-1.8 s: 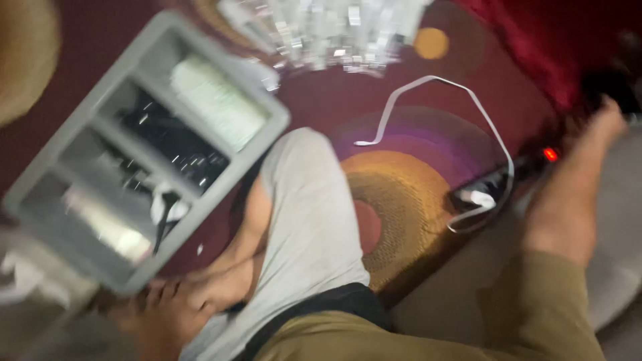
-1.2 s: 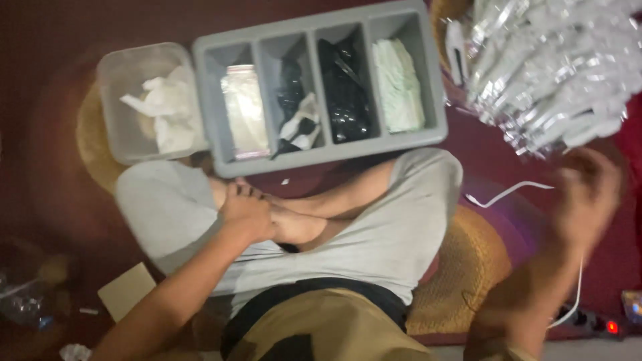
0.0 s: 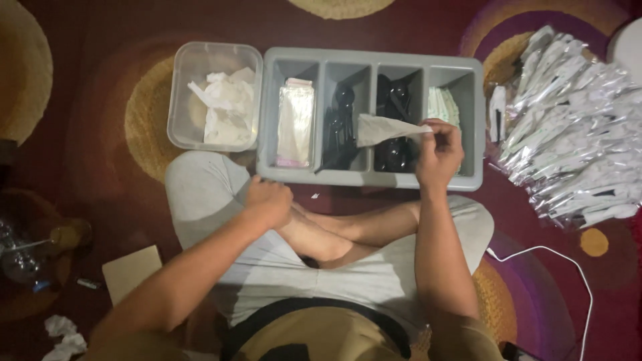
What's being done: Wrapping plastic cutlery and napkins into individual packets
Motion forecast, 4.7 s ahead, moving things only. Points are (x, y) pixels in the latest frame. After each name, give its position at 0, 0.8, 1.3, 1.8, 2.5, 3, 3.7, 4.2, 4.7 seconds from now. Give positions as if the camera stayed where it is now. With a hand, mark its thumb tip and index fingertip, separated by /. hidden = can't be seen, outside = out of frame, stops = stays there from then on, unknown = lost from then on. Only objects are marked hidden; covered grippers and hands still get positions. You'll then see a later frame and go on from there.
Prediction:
white paper napkin: (389, 129) (413, 166) (402, 161) (395, 164) (388, 166) (382, 166) (363, 151) (369, 157) (411, 139)
left hand: (291, 207)/(285, 205) (302, 232)/(292, 205) (295, 220)/(294, 206) (303, 231)/(301, 212) (283, 226)/(278, 190) (285, 211)/(286, 187) (357, 150)/(355, 152) (350, 126)/(349, 131) (336, 159)/(334, 155)
right hand: (428, 129)/(430, 131) (427, 144)/(432, 144) (406, 141)/(408, 135) (394, 148)/(397, 142) (389, 148)/(386, 146) (381, 153)/(379, 148) (391, 128)/(402, 117) (374, 162)/(384, 144) (429, 143)/(439, 125)

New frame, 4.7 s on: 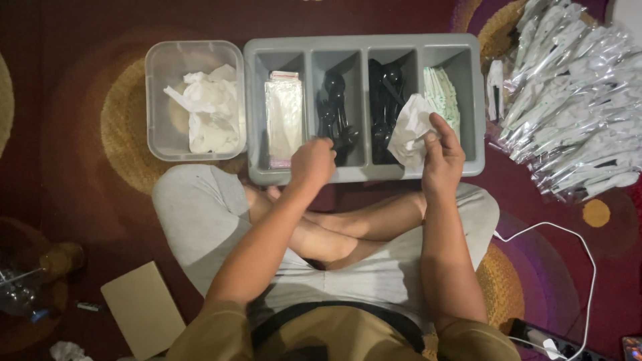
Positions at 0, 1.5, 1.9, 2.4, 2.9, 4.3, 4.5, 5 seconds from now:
white paper napkin: (411, 130) (371, 155) (371, 154) (376, 159) (390, 144) (367, 153) (363, 141) (366, 140)
black plastic fork: hidden (379, 161) (378, 159) (378, 162) (376, 165) (362, 173) (356, 166) (357, 160)
left hand: (333, 156)/(331, 151) (372, 163)/(365, 160) (378, 176)/(364, 156) (374, 174)/(366, 146) (374, 176)/(369, 144) (367, 167)/(358, 136) (361, 157)/(350, 128) (360, 154)/(346, 123)
right hand: (432, 134)/(440, 114) (389, 155)/(395, 129) (388, 151)/(397, 124) (408, 140)/(404, 118) (393, 157)/(392, 132) (378, 159)/(391, 125) (363, 167)/(378, 127) (391, 152)/(401, 126)

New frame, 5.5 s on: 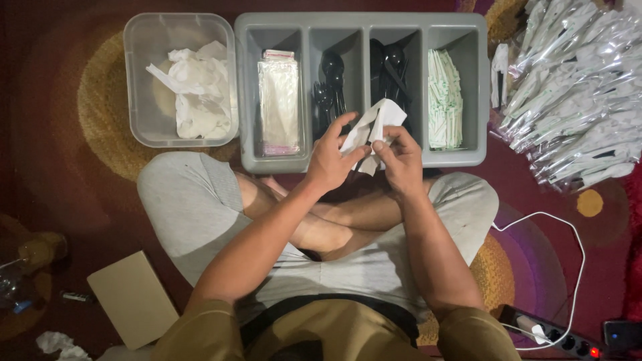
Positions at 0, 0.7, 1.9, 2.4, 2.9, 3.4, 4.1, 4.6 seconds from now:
white paper napkin: (374, 130) (375, 131) (368, 138) (359, 142) (359, 143) (363, 142) (359, 141) (366, 134)
black plastic fork: (365, 148) (365, 149) (359, 157) (357, 161) stops
left hand: (368, 150)/(354, 113) (368, 149)/(357, 113) (356, 139)/(353, 116) (342, 122)/(343, 117) (343, 126)/(354, 115) (334, 113)/(331, 107) (352, 122)/(340, 106) (360, 140)/(360, 131)
right hand: (375, 142)/(378, 135) (369, 143)/(373, 137) (356, 152)/(363, 147) (356, 159)/(360, 155) stops

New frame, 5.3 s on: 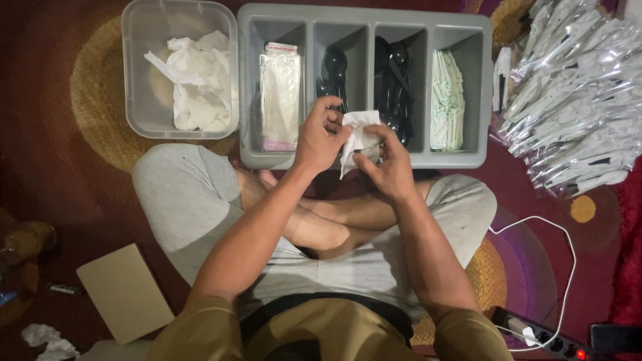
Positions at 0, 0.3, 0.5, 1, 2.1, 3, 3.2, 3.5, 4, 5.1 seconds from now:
white paper napkin: (359, 138) (356, 141) (356, 142) (355, 141) (382, 127) (390, 127) (396, 121) (395, 123) (392, 116) (400, 112)
black plastic fork: (358, 155) (358, 155) (358, 155) (357, 153) (375, 133) (383, 133) (389, 127) (389, 128) (385, 123) (393, 120)
left hand: (346, 129)/(338, 103) (347, 129)/(339, 104) (347, 129)/(345, 111) (345, 121)/(344, 115) (361, 134)/(365, 131) (371, 151)/(370, 135) (382, 166)/(381, 145) (376, 150)/(370, 152) (363, 134)/(361, 141) (366, 137)/(368, 136)
right hand: (356, 155)/(367, 129) (355, 155)/(366, 125) (355, 157)/(371, 119) (356, 154)/(379, 123) (387, 146)/(392, 108) (380, 133)/(404, 107) (383, 128)/(408, 105) (384, 127)/(407, 105) (385, 123)/(406, 105) (381, 131)/(419, 98)

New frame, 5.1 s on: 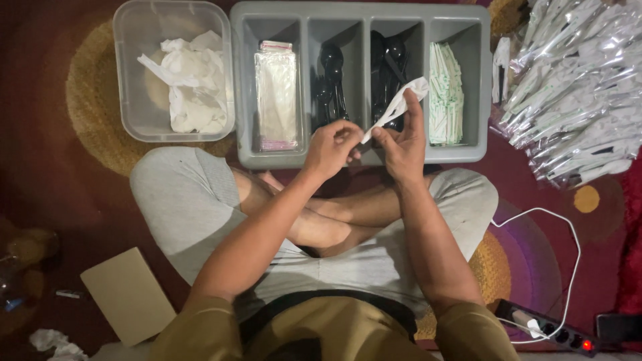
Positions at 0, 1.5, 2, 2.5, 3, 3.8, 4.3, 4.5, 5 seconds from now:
white paper napkin: (395, 108) (560, 127) (453, 104) (363, 125) (360, 127) (392, 119) (389, 122) (388, 121) (381, 122)
black plastic fork: (388, 116) (549, 128) (445, 111) (358, 135) (356, 137) (386, 130) (385, 132) (384, 132) (377, 131)
green and white toothpick packet: hidden hidden (378, 141) (348, 152) (350, 156) (376, 146) (376, 148) (375, 148) (368, 149)
left hand: (362, 134)/(363, 133) (463, 92)/(471, 92) (382, 138)/(382, 123) (358, 139)/(356, 130) (355, 146)/(352, 136) (278, 117)/(280, 122) (280, 118)/(285, 124) (279, 113)/(284, 108) (281, 110)/(274, 87)
right hand: (377, 128)/(414, 94) (551, 127)/(585, 127) (430, 126)/(473, 88) (348, 160)/(369, 111) (348, 159)/(365, 115) (378, 142)/(405, 103) (376, 145)/(399, 106) (376, 146)/(397, 107) (368, 147)/(388, 107)

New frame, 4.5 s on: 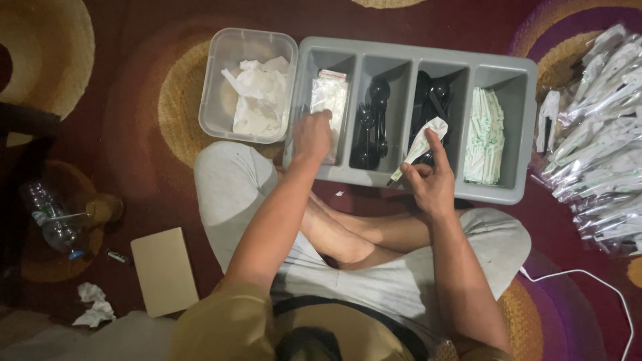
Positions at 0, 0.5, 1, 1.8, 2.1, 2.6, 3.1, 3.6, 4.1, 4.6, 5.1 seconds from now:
white paper napkin: (421, 143) (414, 142) (412, 143) (406, 144) (406, 145) (405, 145) (402, 145) (410, 143) (419, 141) (407, 145) (376, 167)
black plastic fork: (416, 152) (409, 150) (406, 152) (402, 152) (402, 153) (401, 153) (398, 153) (406, 152) (413, 150) (403, 153) (376, 177)
green and white toothpick packet: (405, 166) (398, 166) (396, 166) (394, 168) (393, 170) (393, 170) (390, 170) (395, 171) (401, 166) (393, 170) (375, 191)
clear plastic sleeve: hidden (329, 109) (347, 81) (325, 112) (326, 113) (332, 119) (342, 124) (378, 138) (380, 150) (371, 143) (356, 118)
left hand: (323, 124)/(329, 121) (326, 120)/(323, 100) (337, 114)/(327, 101) (318, 121)/(317, 122) (323, 126)/(322, 124) (326, 110)/(329, 87) (336, 107)/(328, 69) (381, 146)/(380, 109) (379, 129)/(360, 125) (380, 143)/(376, 141) (362, 115)/(359, 118)
right hand: (406, 165)/(431, 131) (398, 164)/(422, 130) (397, 165)/(420, 131) (394, 167)/(412, 131) (393, 169)/(411, 133) (396, 170)/(410, 138) (390, 167)/(405, 133) (396, 169)/(418, 129) (403, 163)/(428, 129) (393, 168)/(415, 133) (374, 193)/(374, 158)

